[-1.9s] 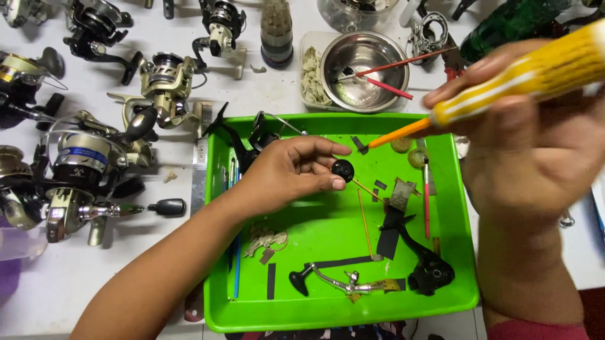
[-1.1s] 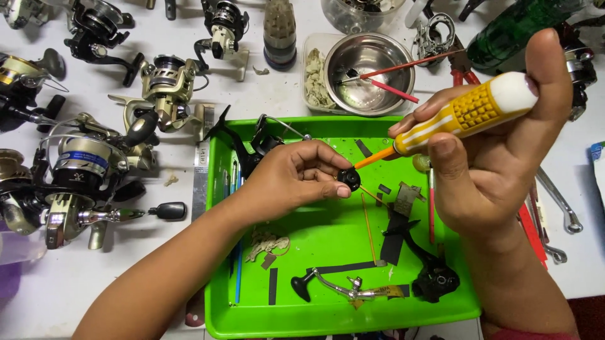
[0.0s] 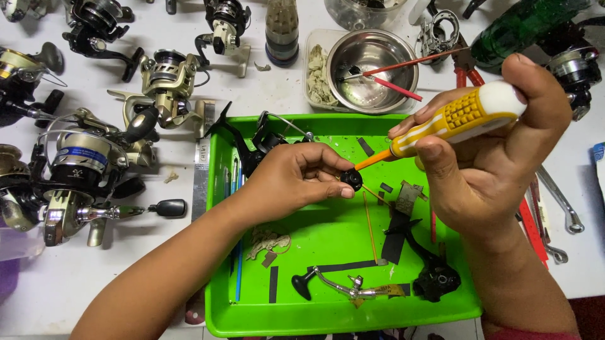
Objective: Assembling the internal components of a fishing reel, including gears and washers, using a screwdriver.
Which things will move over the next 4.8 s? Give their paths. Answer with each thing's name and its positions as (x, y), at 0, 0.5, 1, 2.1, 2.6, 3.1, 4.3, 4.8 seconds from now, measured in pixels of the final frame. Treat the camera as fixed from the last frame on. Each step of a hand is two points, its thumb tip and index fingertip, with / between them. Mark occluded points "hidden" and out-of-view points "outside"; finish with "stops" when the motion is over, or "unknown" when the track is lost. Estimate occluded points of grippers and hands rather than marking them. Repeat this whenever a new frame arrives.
yellow and white screwdriver: (440, 127) (435, 127) (429, 127) (425, 127) (425, 129) (422, 128) (428, 129) (430, 123)
right hand: (430, 135)/(511, 75) (405, 135)/(504, 84) (440, 141)/(503, 79) (408, 146)/(497, 85) (428, 147)/(503, 87) (417, 143)/(495, 86) (412, 147)/(500, 82) (419, 136)/(506, 71)

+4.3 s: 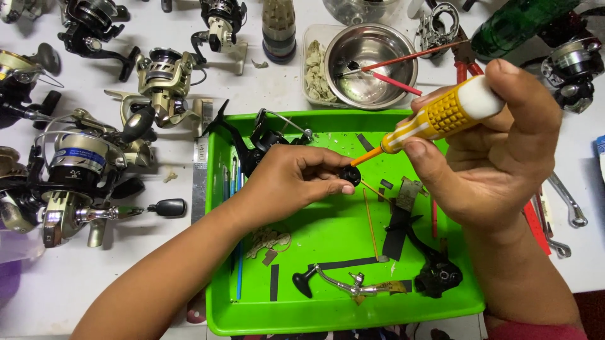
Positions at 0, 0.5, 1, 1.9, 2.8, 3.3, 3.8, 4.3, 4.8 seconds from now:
yellow and white screwdriver: (427, 124) (429, 117) (430, 120) (418, 140) (413, 145) (442, 138) (442, 115) (427, 112) (425, 116)
small round black reel part: (350, 176) (349, 175) (350, 176) (347, 179) (345, 177) (347, 173) (346, 140) (344, 148) (345, 149)
left hand: (348, 193)/(351, 165) (346, 192)/(351, 164) (348, 191)/(351, 165) (349, 196)/(354, 163) (348, 195)/(353, 161) (351, 193)/(354, 160) (350, 159)/(354, 124) (349, 166)/(352, 134) (349, 166)/(352, 134)
right hand: (412, 142)/(500, 74) (419, 131)/(506, 62) (423, 138)/(504, 64) (410, 163)/(491, 92) (432, 155)/(487, 104) (472, 159)/(551, 87) (455, 147)/(561, 53) (465, 140)/(518, 58) (432, 137)/(499, 78)

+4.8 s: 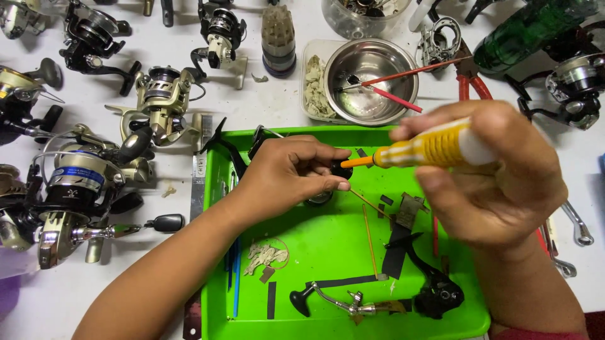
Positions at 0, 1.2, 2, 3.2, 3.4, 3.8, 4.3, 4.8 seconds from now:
yellow and white screwdriver: (419, 150) (421, 157) (442, 144) (465, 130) (470, 127) (474, 122) (473, 114) (471, 110)
right hand: (427, 168)/(492, 121) (427, 177)/(500, 124) (418, 159)/(560, 109) (450, 133)/(575, 57) (455, 138)/(585, 70) (461, 124)/(579, 65) (464, 116)/(576, 49) (462, 111)/(570, 45)

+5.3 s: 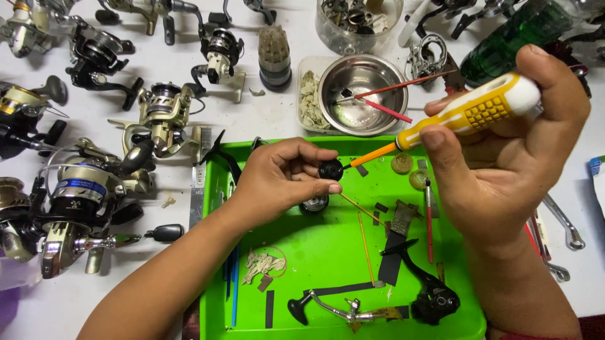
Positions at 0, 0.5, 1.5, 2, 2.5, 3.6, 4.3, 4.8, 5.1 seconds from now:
yellow and white screwdriver: (446, 120) (426, 141) (424, 156) (419, 159) (419, 158) (419, 160) (420, 174) (416, 159) (415, 155)
right hand: (431, 126)/(527, 64) (418, 163)/(520, 102) (450, 176)/(503, 114) (431, 178)/(502, 125) (456, 182)/(504, 115) (426, 181)/(491, 131) (422, 208)/(474, 154) (442, 178)/(502, 133) (433, 172)/(486, 128)

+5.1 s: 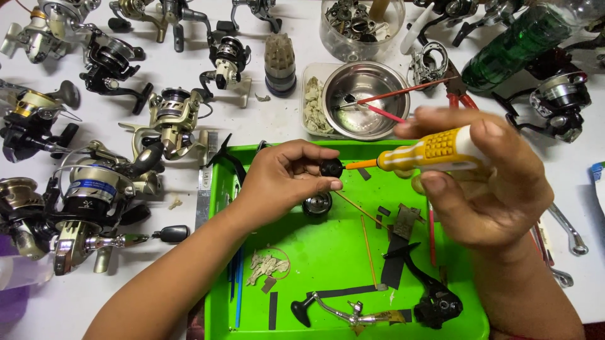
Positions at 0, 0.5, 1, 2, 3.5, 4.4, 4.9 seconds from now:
yellow and white screwdriver: (417, 157) (418, 167) (421, 158) (411, 166) (379, 133) (375, 135) (376, 137)
small round black reel part: (331, 168) (329, 166) (329, 165) (317, 142) (305, 121) stops
left hand: (338, 187)/(336, 157) (337, 183)/(334, 156) (337, 182)/(334, 154) (325, 160)/(319, 127) (303, 131)/(308, 106) stops
right hand: (434, 174)/(484, 131) (412, 184)/(471, 153) (432, 179)/(485, 128) (414, 188)/(452, 174) (385, 149)/(384, 127) (368, 146)/(374, 128) (368, 152)/(371, 129)

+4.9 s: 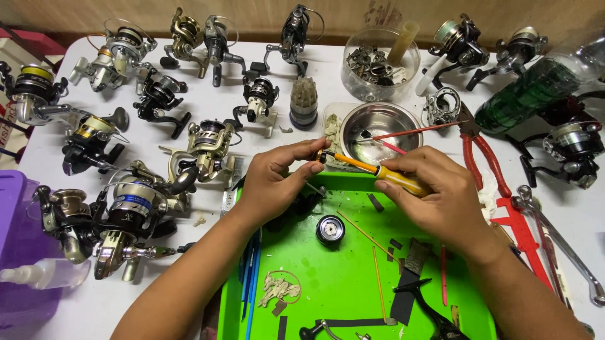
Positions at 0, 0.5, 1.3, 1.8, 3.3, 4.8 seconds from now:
yellow and white screwdriver: (388, 175) (386, 176) (376, 194) (369, 193) (368, 210) (391, 182)
small round black reel part: (322, 156) (322, 159) (303, 164) (305, 169) (307, 180) (321, 155)
left hand: (320, 166)/(323, 144) (322, 169)/(322, 143) (289, 146)/(311, 156) (286, 153)/(312, 162) (295, 172)/(312, 179) (313, 164)/(325, 136)
right hand: (380, 188)/(383, 167) (381, 184)/(379, 171) (375, 202)/(377, 185) (368, 199)/(370, 185) (361, 220)/(365, 196) (393, 184)/(392, 172)

